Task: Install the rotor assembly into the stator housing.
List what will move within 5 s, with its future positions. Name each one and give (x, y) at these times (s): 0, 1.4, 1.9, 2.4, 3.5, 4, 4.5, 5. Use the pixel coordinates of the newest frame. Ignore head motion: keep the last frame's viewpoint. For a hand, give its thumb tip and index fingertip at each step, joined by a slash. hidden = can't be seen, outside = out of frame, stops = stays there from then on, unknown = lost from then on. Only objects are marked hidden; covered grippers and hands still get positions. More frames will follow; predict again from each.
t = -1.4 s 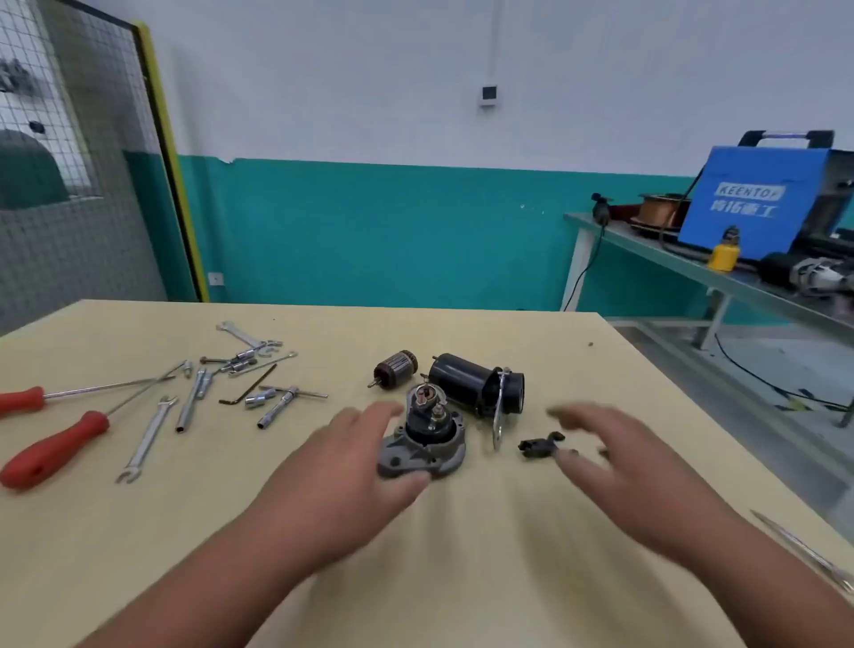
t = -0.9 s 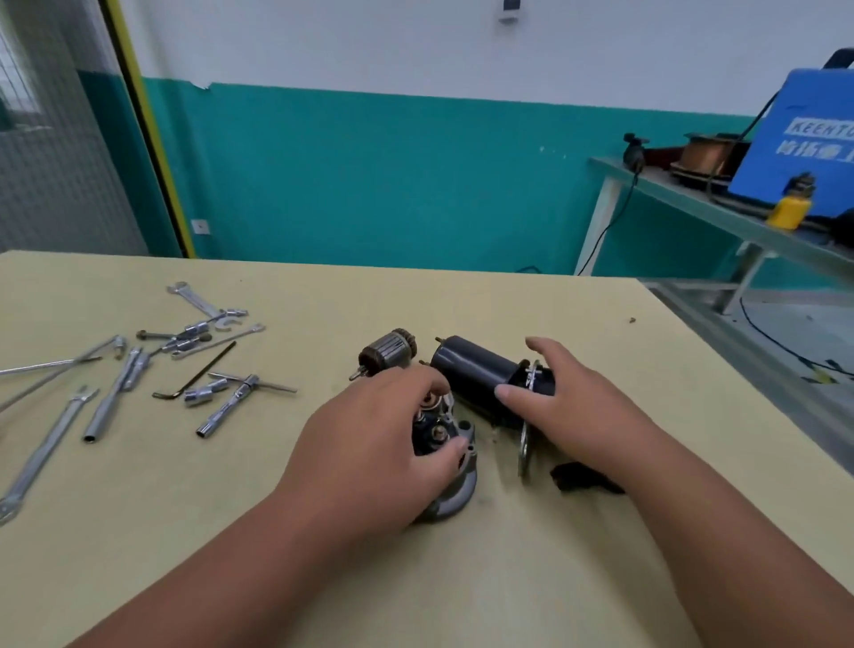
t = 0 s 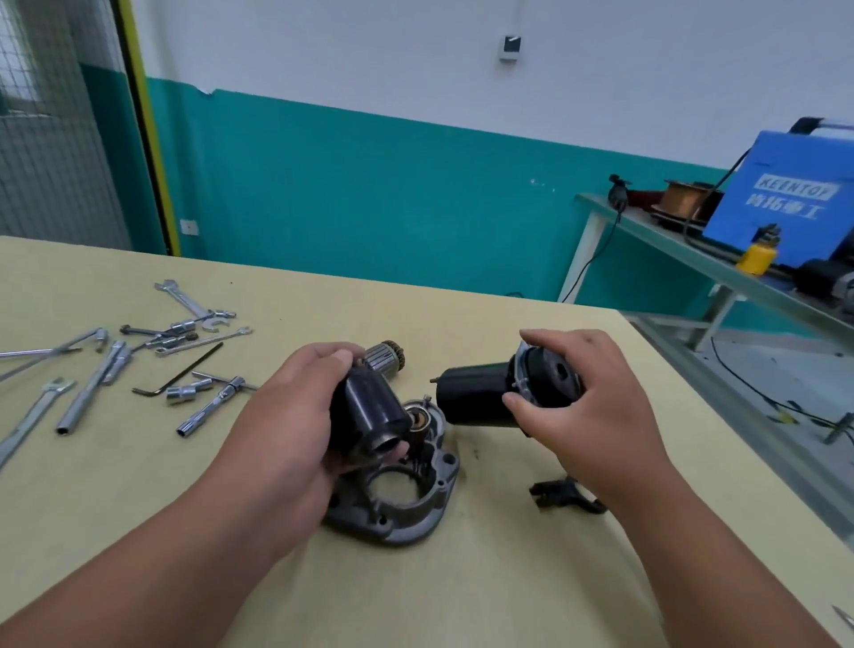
black solenoid with terminals: (367, 412) hidden hidden hidden (388, 477) (336, 426) (353, 398) (259, 360)
pinion shaft assembly with metal plate: (544, 377) (598, 368) (662, 354) (632, 363) (488, 410) (404, 373) (391, 322) (263, 292)
black cylindrical stator housing: (476, 395) (547, 388) (500, 362) (499, 368) (471, 363) stops
left hand: (343, 358)/(370, 359) (525, 407)/(511, 381) (478, 366)/(467, 352) (497, 376)/(494, 324) (465, 401)/(464, 377) (397, 336)/(385, 330) (351, 293)/(368, 306) (221, 263)/(246, 278)
right hand: (503, 400)/(519, 336) (557, 382)/(573, 325) (651, 343)/(664, 309) (644, 341)/(637, 329) (489, 381)/(462, 367) (526, 353)/(480, 357) (443, 426)/(449, 450) (396, 437)/(408, 406)

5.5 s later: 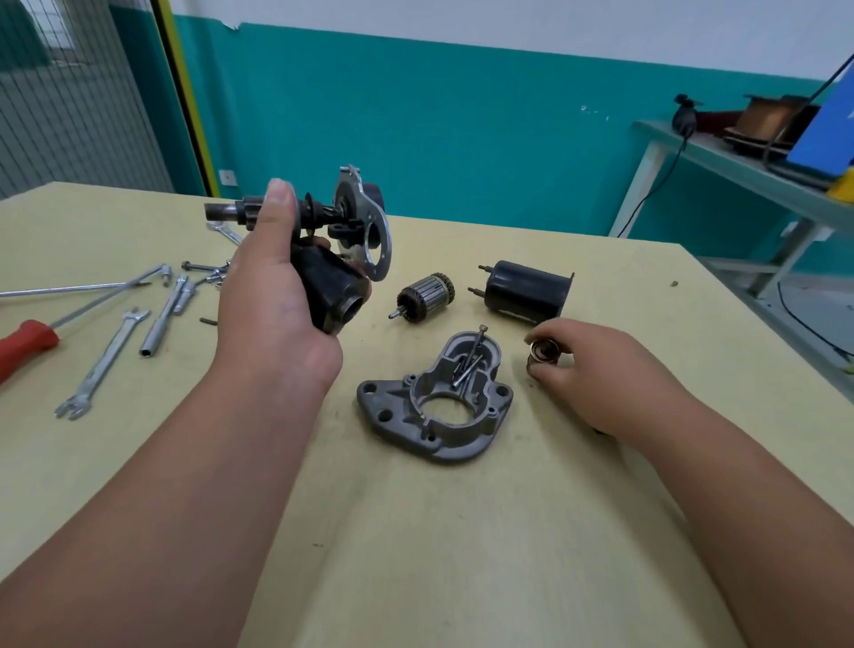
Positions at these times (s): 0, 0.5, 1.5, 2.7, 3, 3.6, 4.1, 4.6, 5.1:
gray cast metal end housing: (440, 405) (440, 405) (441, 381) (441, 378) (434, 369) (436, 369) (624, 298) (625, 341) (650, 333)
right hand: (530, 360)/(525, 340) (435, 432)/(467, 310) (443, 445)/(462, 341) (457, 431)/(484, 396) (454, 422)/(481, 407) (453, 425)/(482, 397) (626, 316)/(650, 317) (640, 325)/(656, 316) (517, 365)/(510, 363)

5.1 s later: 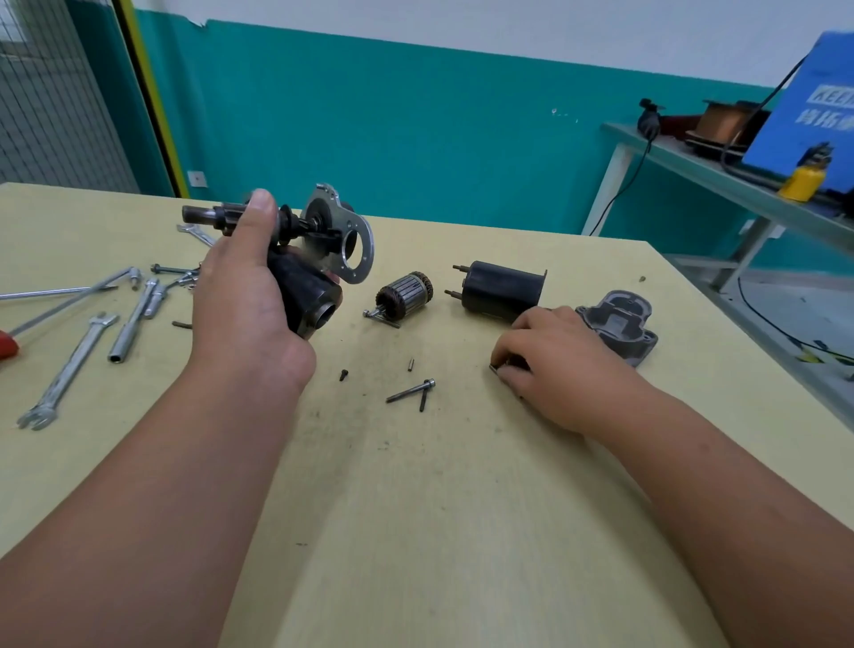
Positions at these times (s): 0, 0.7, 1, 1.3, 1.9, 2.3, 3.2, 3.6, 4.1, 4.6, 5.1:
black solenoid with terminals: (306, 293) (314, 298) (335, 311) (366, 327) (453, 429) (444, 350) (513, 357) (489, 337) (486, 343) (501, 332) (499, 336)
pinion shaft assembly with metal plate: (308, 228) (320, 235) (353, 249) (390, 269) (514, 398) (573, 311) (588, 295) (591, 297) (589, 299) (581, 297) (550, 303)
left hand: (269, 194)/(287, 218) (288, 197)/(298, 217) (329, 210)/(334, 226) (378, 228)/(377, 242) (535, 376)/(527, 351) (450, 312)/(460, 306) (514, 293)/(529, 323) (479, 275)/(529, 345) (500, 296)/(522, 329) (551, 367)/(515, 284) (560, 356)/(524, 277)
right hand: (495, 360)/(488, 358) (502, 367)/(507, 366) (507, 363)/(510, 364) (593, 293)/(591, 280) (484, 400)/(482, 372) (551, 280)/(545, 281) (573, 259)/(574, 267) (575, 259)/(585, 273) (580, 264)/(583, 274) (574, 259)/(572, 266) (541, 274)/(528, 274)

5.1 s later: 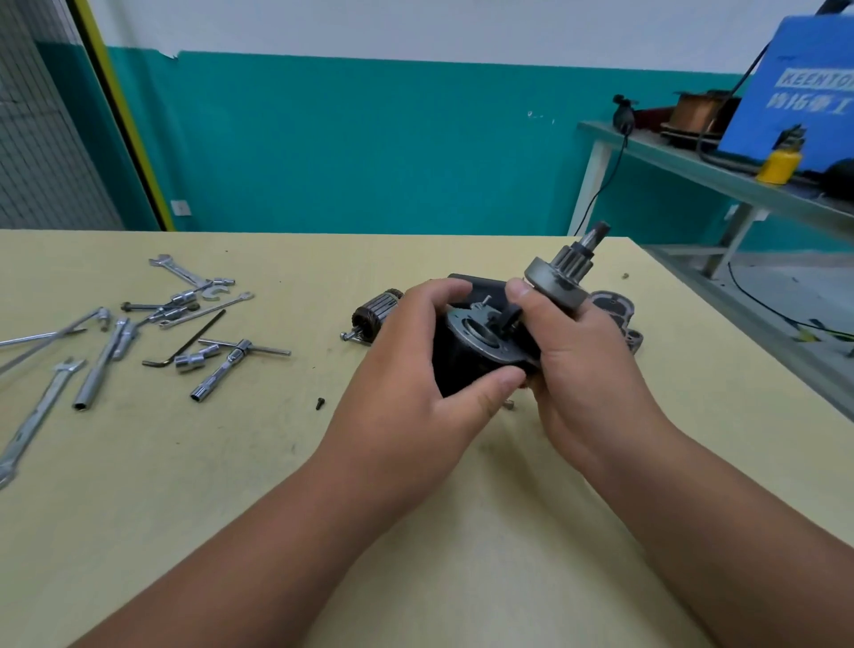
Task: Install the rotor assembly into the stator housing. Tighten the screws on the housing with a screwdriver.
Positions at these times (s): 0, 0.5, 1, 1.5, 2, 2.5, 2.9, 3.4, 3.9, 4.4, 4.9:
black solenoid with terminals: (463, 358) (394, 350) (374, 350) (420, 435) (402, 425) (407, 423) (407, 419) (410, 376) (422, 402) (424, 425) (438, 436)
pinion shaft assembly with metal plate: (518, 317) (460, 313) (459, 304) (531, 477) (507, 457) (508, 453) (513, 449) (539, 431) (533, 449) (518, 457) (508, 463)
left hand: (528, 374)/(485, 295) (410, 299)/(402, 296) (375, 301)/(384, 284) (450, 393)/(475, 371) (432, 387)/(456, 370) (437, 385)/(455, 364) (436, 382)/(452, 359) (408, 288)/(437, 320) (424, 304)/(458, 339) (471, 372)/(484, 371) (490, 387)/(482, 389)
right hand: (508, 286)/(498, 286) (549, 279)/(538, 297) (560, 294)/(541, 284) (506, 319)/(501, 335) (501, 362)/(501, 354) (466, 392)/(466, 387) (458, 376)/(482, 408) (483, 359)/(483, 379) (492, 366)/(479, 385) (485, 387)/(455, 403) (477, 400)/(489, 409)

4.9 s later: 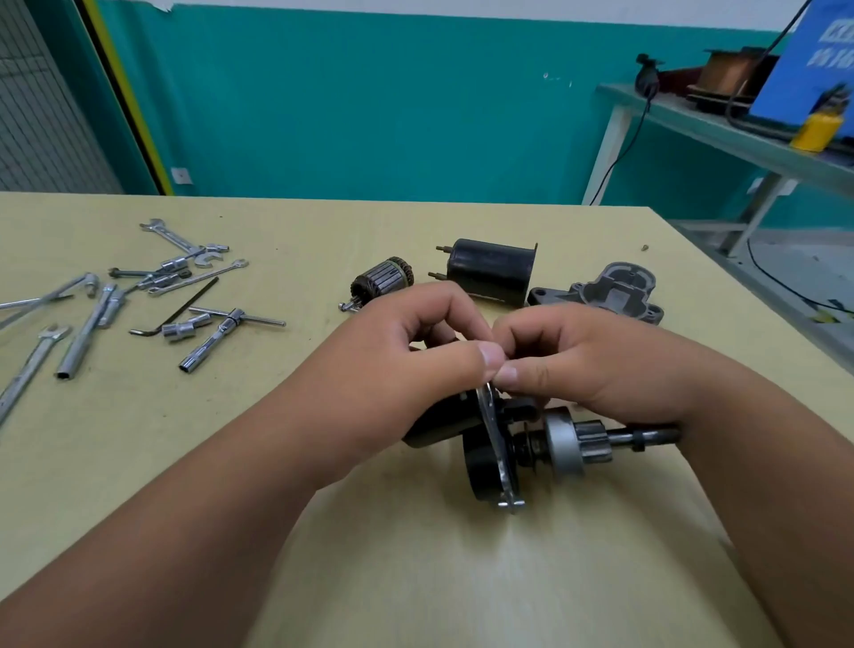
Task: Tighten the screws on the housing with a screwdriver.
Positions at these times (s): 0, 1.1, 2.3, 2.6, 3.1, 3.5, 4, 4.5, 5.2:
black solenoid with terminals: (440, 414) (449, 421) (449, 423) (450, 421) (452, 422) (453, 417) (454, 416) (456, 419) (448, 384)
left hand: (500, 362)/(491, 363) (492, 358)/(487, 357) (487, 359)/(483, 361) (491, 355)/(482, 355) (494, 357)/(484, 356) (487, 349)/(482, 352) (489, 348)/(495, 344) (490, 351)/(488, 351) (494, 351)/(482, 352)
right hand: (484, 375)/(496, 385) (485, 374)/(505, 393) (483, 362)/(516, 393) (479, 364)/(510, 384) (483, 366)/(509, 385) (482, 366)/(507, 381) (485, 362)/(515, 382) (487, 371)/(512, 384) (478, 374)/(477, 377)

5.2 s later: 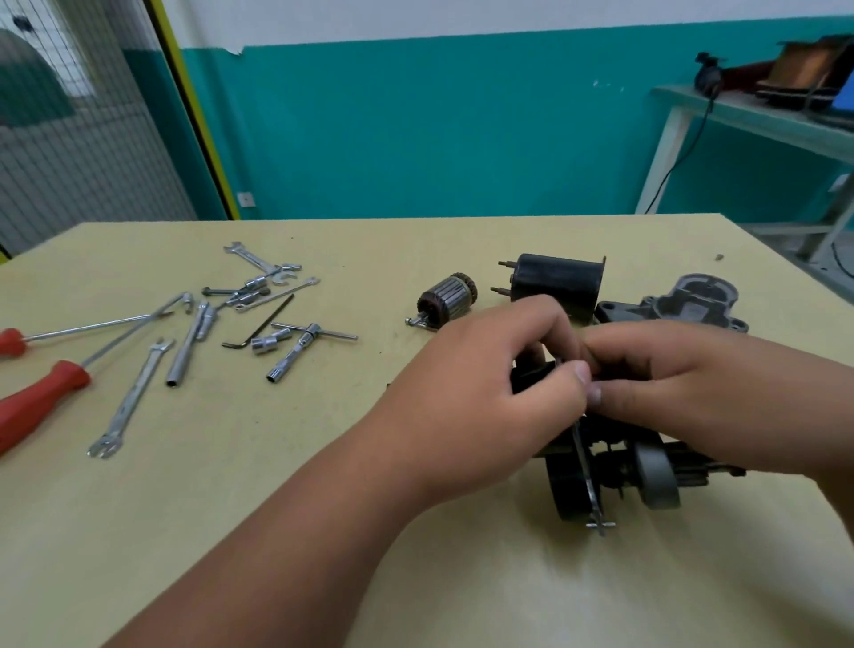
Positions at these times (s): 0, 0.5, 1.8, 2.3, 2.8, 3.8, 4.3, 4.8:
black solenoid with terminals: (536, 401) (535, 404) (454, 344) (262, 335) hidden hidden (324, 365) (283, 348)
pinion shaft assembly with metal plate: (600, 469) (603, 468) (570, 338) (347, 291) hidden hidden (384, 338) (324, 304)
T-handle socket wrench: (294, 351) (294, 351) (294, 351) (294, 351) (294, 351) hidden hidden (176, 366)
left hand: (587, 369)/(569, 370) (574, 372)/(565, 371) (454, 277)/(478, 277) (248, 281)/(274, 281) unknown
right hand: (569, 392)/(557, 393) (565, 388)/(581, 397) (667, 249)/(642, 288) (498, 390)/(475, 385) unknown

